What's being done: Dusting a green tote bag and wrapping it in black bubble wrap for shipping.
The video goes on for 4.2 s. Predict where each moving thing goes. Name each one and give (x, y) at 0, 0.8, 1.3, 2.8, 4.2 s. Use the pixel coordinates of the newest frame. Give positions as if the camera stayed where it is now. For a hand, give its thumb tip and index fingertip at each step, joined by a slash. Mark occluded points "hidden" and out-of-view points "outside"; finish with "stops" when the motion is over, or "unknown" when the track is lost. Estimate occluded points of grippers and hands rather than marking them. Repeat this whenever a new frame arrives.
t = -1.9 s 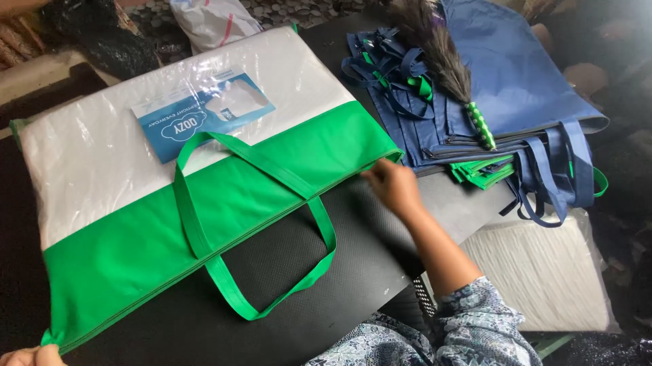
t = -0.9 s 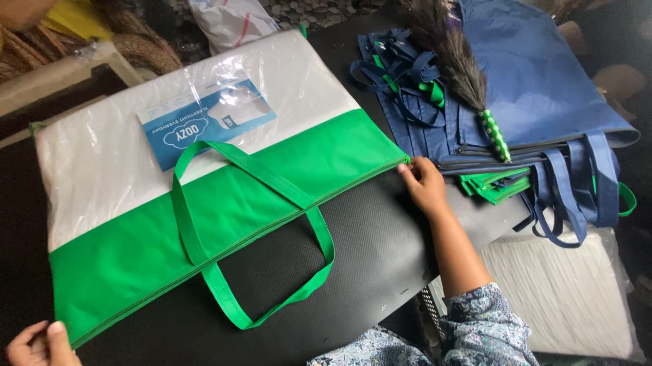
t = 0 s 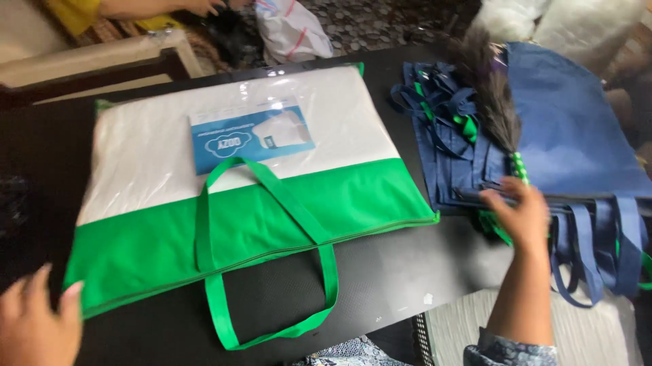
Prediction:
feather duster with green handle: (499, 117) (243, 108) (243, 89) (281, 182) (332, 79)
left hand: (81, 283)/(55, 264) (69, 203)/(88, 197) outside/(23, 216) (27, 224)/(37, 214) (195, 207)/(176, 178)
right hand: (483, 196)/(496, 186) (362, 143)/(361, 126) (316, 121)/(315, 108) (387, 143)/(379, 134) (406, 111)/(403, 109)

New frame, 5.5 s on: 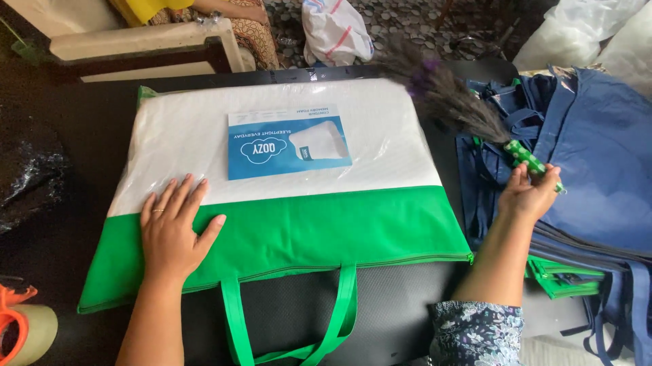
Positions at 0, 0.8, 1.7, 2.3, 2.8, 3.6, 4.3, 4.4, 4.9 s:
feather duster with green handle: (471, 114) (470, 124) (477, 146) (257, 104) (298, 96) (313, 100) (176, 191) (188, 148) (155, 176)
left hand: (220, 216)/(206, 183) (219, 215)/(205, 183) (181, 213)/(177, 203) (165, 219)/(175, 238) (263, 249)/(255, 214) (260, 245)/(246, 204) (299, 261)/(288, 222) stops
right hand: (559, 170)/(548, 168) (570, 178)/(548, 186) (590, 201)/(565, 195) (324, 128)/(329, 114) (337, 136)/(339, 130) (355, 144)/(350, 135) (278, 172)/(269, 166) (269, 161)/(261, 153) (262, 172)/(262, 161)

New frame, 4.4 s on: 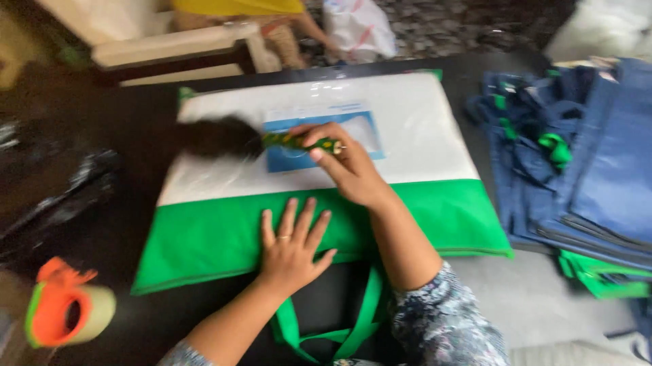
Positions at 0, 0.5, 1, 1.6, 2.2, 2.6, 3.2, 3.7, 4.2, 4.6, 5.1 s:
feather duster with green handle: (242, 139) (223, 163) (226, 166) (524, 116) (528, 158) (550, 285) (557, 289) (325, 226) (510, 206) (433, 237) (359, 266)
left hand: (336, 250)/(330, 214) (338, 251)/(331, 212) (323, 248)/(316, 216) (206, 197)/(193, 174) (201, 199)/(188, 177) (197, 201)/(188, 181) (197, 202)/(188, 181) (107, 228)/(141, 197) (168, 215)/(168, 193) (173, 214)/(171, 193) (174, 212)/(171, 192)
right hand: (316, 151)/(308, 143) (311, 161)/(309, 151) (317, 150)/(317, 139) (572, 203)/(578, 185) (592, 295)/(599, 272) outside outside (458, 242)/(464, 241) (633, 328)/(613, 313) (587, 296)/(565, 287) (518, 271)/(507, 268)

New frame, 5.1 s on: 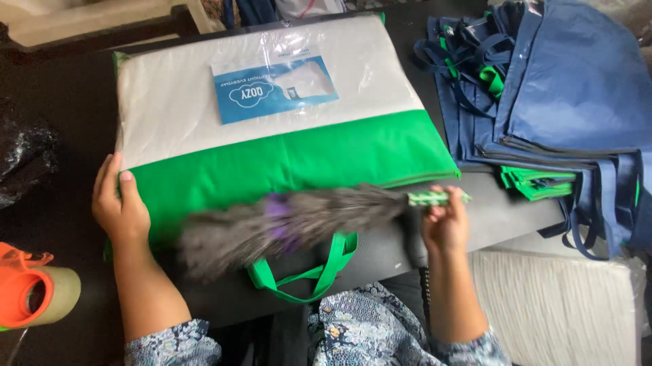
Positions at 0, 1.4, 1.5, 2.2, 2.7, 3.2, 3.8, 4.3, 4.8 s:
green tote bag with white pillow inside: (270, 127) (283, 133) (275, 109) (253, 47) (257, 109) (265, 143) (259, 126) stops
feather duster with green handle: (326, 216) (473, 154) (473, 154) (473, 154) (473, 154) (473, 154) (397, 60) (231, 91) (208, 161)
left hand: (123, 175)/(116, 155) outside outside (154, 167)/(129, 147) (121, 206)/(112, 204) (110, 217)/(100, 221) (205, 238)/(171, 208) (215, 235)/(177, 202) unknown
right hand: (462, 191)/(453, 191) (572, 102)/(623, 67) (583, 74)/(642, 24) (391, 122)/(407, 85) (410, 135)/(412, 113) (456, 176)/(472, 153) (437, 181)/(445, 126) (319, 114)/(312, 104) (311, 131)/(296, 119)

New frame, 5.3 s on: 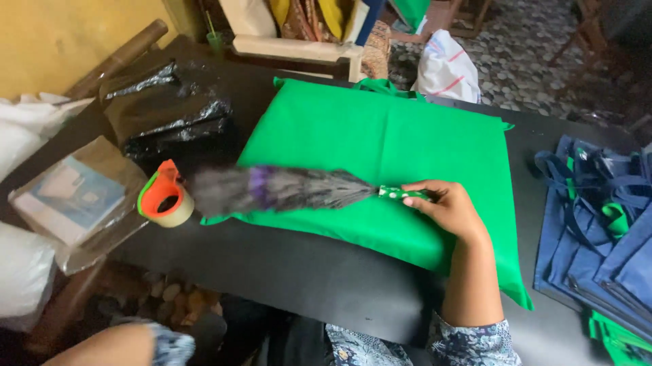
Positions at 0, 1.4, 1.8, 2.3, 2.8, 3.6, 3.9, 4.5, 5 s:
feather duster with green handle: (311, 189) (468, 135) (459, 151) (476, 205) (434, 250) (525, 216) (581, 181) (463, 106) (375, 102)
left hand: (225, 358)/(235, 294) (363, 237)/(388, 230) (362, 237)/(387, 230) (360, 238)/(384, 229) (358, 241)/(383, 228) (359, 240)/(383, 231) (362, 224)/(389, 227) (285, 155)/(286, 132) (258, 129)/(264, 125)
right hand: (409, 201)/(406, 189) (519, 201)/(525, 194) (536, 215)/(540, 208) (571, 290)/(574, 283) (555, 334)/(561, 323) (578, 324)/(584, 320) (584, 260)/(591, 259) (471, 124)/(476, 121) (417, 127)/(422, 123)

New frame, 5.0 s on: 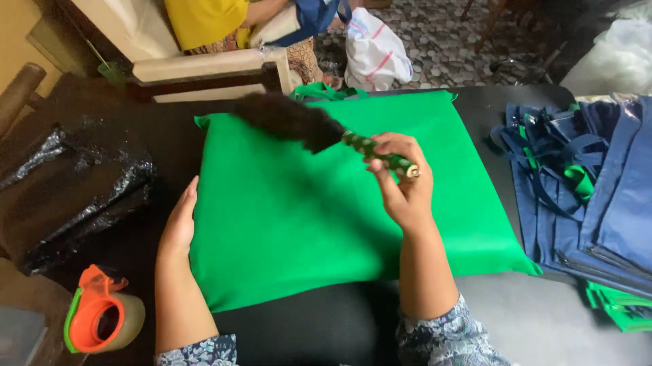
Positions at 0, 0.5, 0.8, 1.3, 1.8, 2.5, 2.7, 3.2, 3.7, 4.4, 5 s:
green tote bag with white pillow inside: (346, 195) (351, 189) (344, 189) (344, 189) (344, 189) (344, 189) (344, 189) (336, 200) (339, 202) (351, 212) (351, 212)
feather duster with green handle: (321, 132) (365, 101) (408, 107) (299, 182) (292, 158) (260, 201) (258, 188) (499, 118) (524, 157) (538, 194) (530, 156)
left hand: (192, 191)/(198, 179) (173, 191)/(198, 180) (162, 193)/(196, 181) (76, 235)/(102, 206) (93, 228)/(123, 199) (93, 224)/(121, 199) (89, 225)/(116, 199) (171, 199)/(177, 187) (191, 200)/(198, 192) stops
right hand: (379, 160)/(384, 154) (397, 148)/(403, 141) (439, 130)/(445, 128) (396, 185)/(401, 168) (379, 202)/(383, 184) (355, 215)/(358, 194) (332, 194)/(337, 178) (554, 196)/(591, 184) (576, 176)/(567, 169) (616, 193)/(604, 193) (569, 169)/(562, 165)

